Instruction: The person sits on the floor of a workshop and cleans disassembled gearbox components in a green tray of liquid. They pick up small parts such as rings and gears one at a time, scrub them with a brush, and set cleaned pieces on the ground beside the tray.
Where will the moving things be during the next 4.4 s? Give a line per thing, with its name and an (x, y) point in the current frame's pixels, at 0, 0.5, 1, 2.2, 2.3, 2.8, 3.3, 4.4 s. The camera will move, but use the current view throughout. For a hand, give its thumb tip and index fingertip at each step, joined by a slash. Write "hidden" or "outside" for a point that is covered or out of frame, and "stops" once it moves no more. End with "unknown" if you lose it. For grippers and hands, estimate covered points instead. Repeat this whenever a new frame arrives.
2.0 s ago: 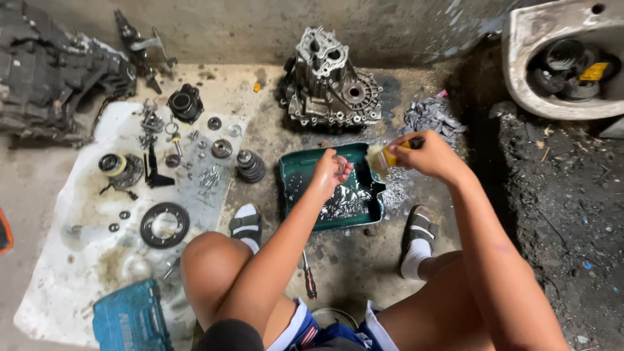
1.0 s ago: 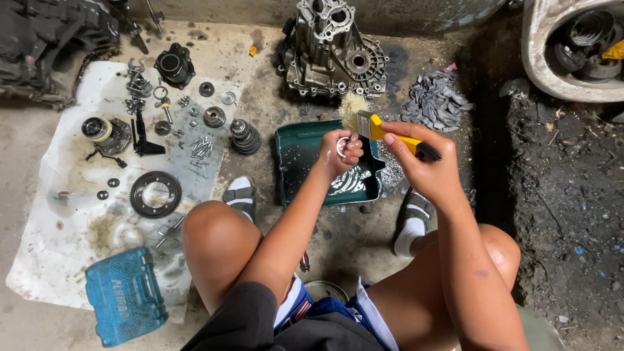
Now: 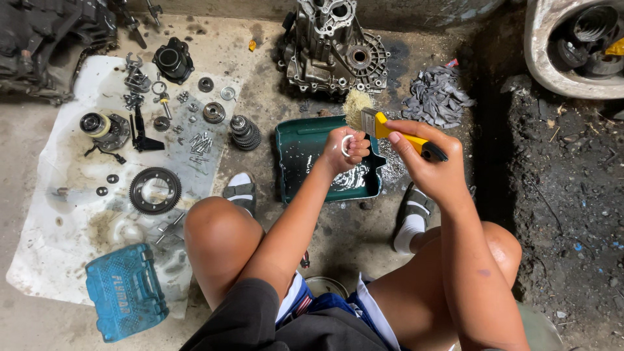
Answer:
yellow-handled paintbrush: (386, 128) (385, 129) (369, 126) (355, 174) (366, 161) (368, 127) (364, 131) (352, 145)
small metal bearing ring: (348, 145) (350, 147) (328, 161) (311, 141) (312, 141) (331, 144) (335, 144) hidden
left hand: (358, 131)/(353, 137) (352, 129)/(355, 138) (333, 144)/(335, 150) (300, 120)/(326, 112) (302, 119)/(327, 112) (332, 121)/(335, 126) (331, 125)/(335, 131) (337, 116)/(345, 125)
right hand: (392, 137)/(390, 124) (391, 138)/(390, 127) (373, 120)/(370, 121) (357, 162)/(354, 165) (369, 153)/(366, 155) (376, 127)/(370, 119) (368, 132)/(366, 123) (355, 146)/(350, 140)

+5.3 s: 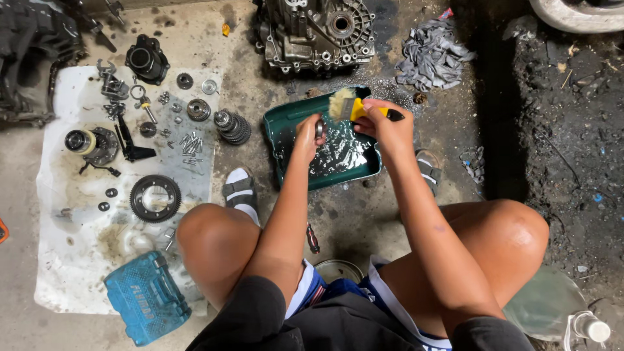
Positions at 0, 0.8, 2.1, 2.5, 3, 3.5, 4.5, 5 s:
yellow-handled paintbrush: (361, 108) (381, 129) (362, 134) (366, 126) (387, 102) (363, 102) (380, 95) (379, 142)
small metal bearing ring: (319, 129) (313, 155) (303, 162) (316, 160) (337, 127) (332, 126) hidden hidden
left hand: (322, 107)/(324, 117) (308, 153)/(301, 144) (311, 164)/(305, 154) (326, 151)/(322, 151) (329, 119)/(334, 121) (339, 113)/(344, 114) (310, 117)/(312, 112) (308, 160)/(311, 159)
right hand: (367, 103)/(363, 99) (379, 148)/(379, 129) (361, 155)/(360, 139) (366, 143)/(362, 122) (386, 110)/(389, 94) (362, 109)/(364, 101) (381, 97)/(379, 92) (378, 141)/(379, 139)

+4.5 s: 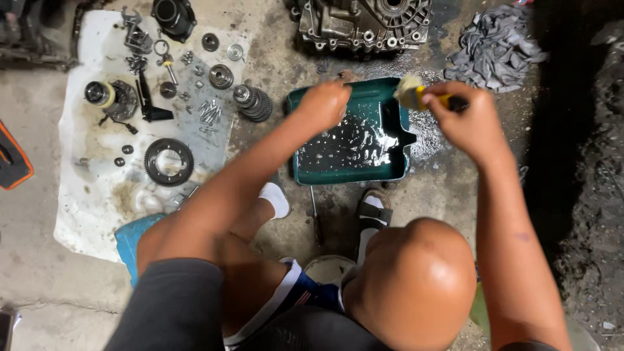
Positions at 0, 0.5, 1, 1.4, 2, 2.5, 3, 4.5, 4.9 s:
yellow-handled paintbrush: (425, 97) (400, 137) (372, 123) (359, 126) (344, 141) (350, 140) (356, 141) (374, 146) (374, 146)
small metal bearing ring: hidden hidden (198, 169) (214, 173) (215, 166) stops
gearbox shaft with stacked gears: (253, 102) (253, 102) (253, 102) (253, 102) (262, 108) (268, 111) (257, 109) (242, 125) (240, 115)
left hand: (339, 104)/(342, 98) (330, 147)/(333, 146) (200, 169)/(195, 168) (214, 175)/(205, 160) (277, 120)/(258, 94) (281, 120)/(261, 101) (277, 116)/(251, 96) (216, 114)/(211, 120) (219, 119)/(211, 111)
right hand: (426, 100)/(426, 92) (411, 142)/(412, 140) (390, 144)/(391, 139) (383, 150)/(383, 146) (376, 155)/(375, 151) (383, 154)/(382, 150) (384, 159)/(384, 155) (415, 171)/(429, 176) (336, 146)/(329, 149)

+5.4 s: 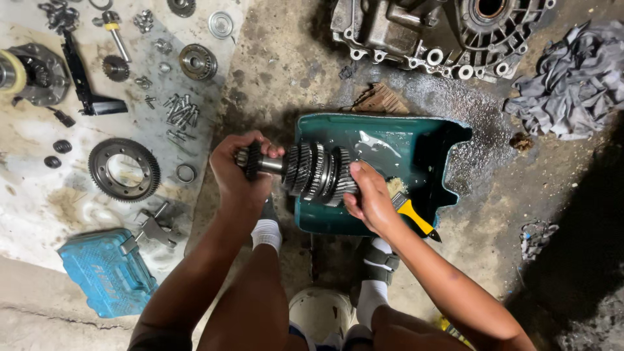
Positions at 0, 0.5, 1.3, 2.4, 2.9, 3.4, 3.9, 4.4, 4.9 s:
gearbox shaft with stacked gears: (304, 171) (324, 189) (329, 198) (324, 204) (321, 208) (330, 199) (334, 199) (342, 199) (332, 201)
left hand: (242, 137)/(250, 141) (269, 143)/(277, 147) (283, 145)/(290, 150) (284, 154)/(291, 159) (288, 157)/(294, 163) (273, 152)/(281, 157) (275, 159)/(287, 161) (293, 166)/(304, 169) (292, 170)/(304, 177)
right hand: (357, 165)/(348, 174) (410, 202)/(370, 202) (407, 217)/(383, 227) (401, 220)/(369, 228) (392, 242)/(362, 229) (396, 228)/(369, 222) (433, 205)/(375, 198) (391, 200)/(372, 213) (375, 201)/(362, 201)

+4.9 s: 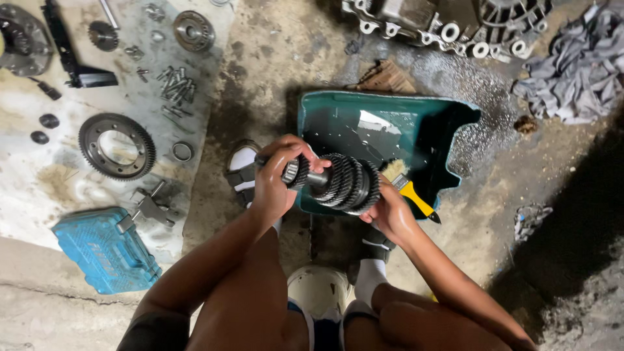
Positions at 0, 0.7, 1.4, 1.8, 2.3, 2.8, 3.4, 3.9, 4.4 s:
yellow-handled paintbrush: (409, 190) (409, 190) (393, 177) (401, 176) (405, 157) (384, 194) (378, 183) (373, 166) (388, 152)
gearbox shaft with stacked gears: (331, 180) (332, 156) (338, 144) (330, 140) (335, 146) (338, 145) (337, 141) (340, 142) (346, 144)
left hand: (295, 148)/(308, 156) (335, 134)/(338, 141) (343, 107)/(345, 115) (335, 92)/(331, 101) (332, 97)/(318, 98) (347, 137)/(312, 110) (352, 166)/(322, 130) (346, 154)/(345, 133) (343, 144)/(334, 129)
right hand: (376, 181)/(363, 181) (373, 180)/(385, 159) (383, 186)/(406, 153) (392, 173)/(389, 161) (383, 157)/(396, 149) (376, 183)/(385, 182) (378, 183)/(380, 163) (363, 165)/(363, 154) (379, 153)/(381, 140)

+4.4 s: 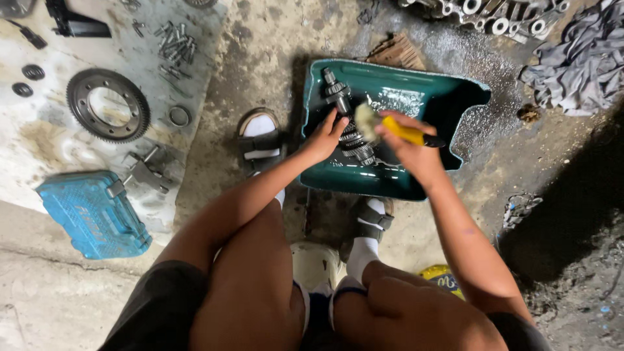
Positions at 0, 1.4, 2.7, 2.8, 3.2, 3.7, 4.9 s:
yellow-handled paintbrush: (393, 128) (428, 100) stops
left hand: (344, 120)/(336, 105) (347, 118)/(339, 116) (359, 115)/(353, 102) (355, 115)/(349, 107) (354, 118)/(349, 109) (362, 129)/(355, 112) (353, 129)/(346, 114)
right hand: (383, 130)/(386, 116) (401, 151)/(409, 152) (390, 150)/(381, 136) (396, 147)/(404, 138) (372, 153)/(361, 159) (370, 175)/(360, 167) (395, 152)/(399, 150)

